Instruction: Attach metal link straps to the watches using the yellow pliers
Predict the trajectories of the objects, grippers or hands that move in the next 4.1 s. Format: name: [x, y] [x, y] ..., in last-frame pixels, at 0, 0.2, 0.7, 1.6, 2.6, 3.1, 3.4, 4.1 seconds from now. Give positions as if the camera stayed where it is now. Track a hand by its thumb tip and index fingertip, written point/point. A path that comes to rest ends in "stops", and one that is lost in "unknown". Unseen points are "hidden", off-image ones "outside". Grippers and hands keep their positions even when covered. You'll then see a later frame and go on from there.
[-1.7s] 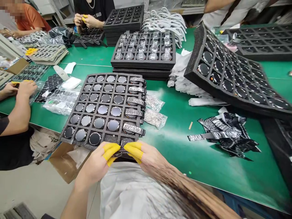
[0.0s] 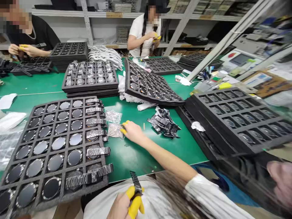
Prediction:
black metal link strap: hidden hidden hidden [124, 183] [125, 192] [137, 177] [136, 178] [111, 187]
round black watch head: [74, 157] [74, 157] [74, 157] [74, 157] [74, 157] [76, 159] [70, 160] [108, 173]
right hand: [122, 129]/[123, 128] [119, 128]/[119, 126] [132, 129]/[130, 129] [135, 172]/[135, 170] [136, 193]/[130, 180] [144, 173]/[142, 171] [140, 165]/[138, 170] [107, 184]/[110, 190]

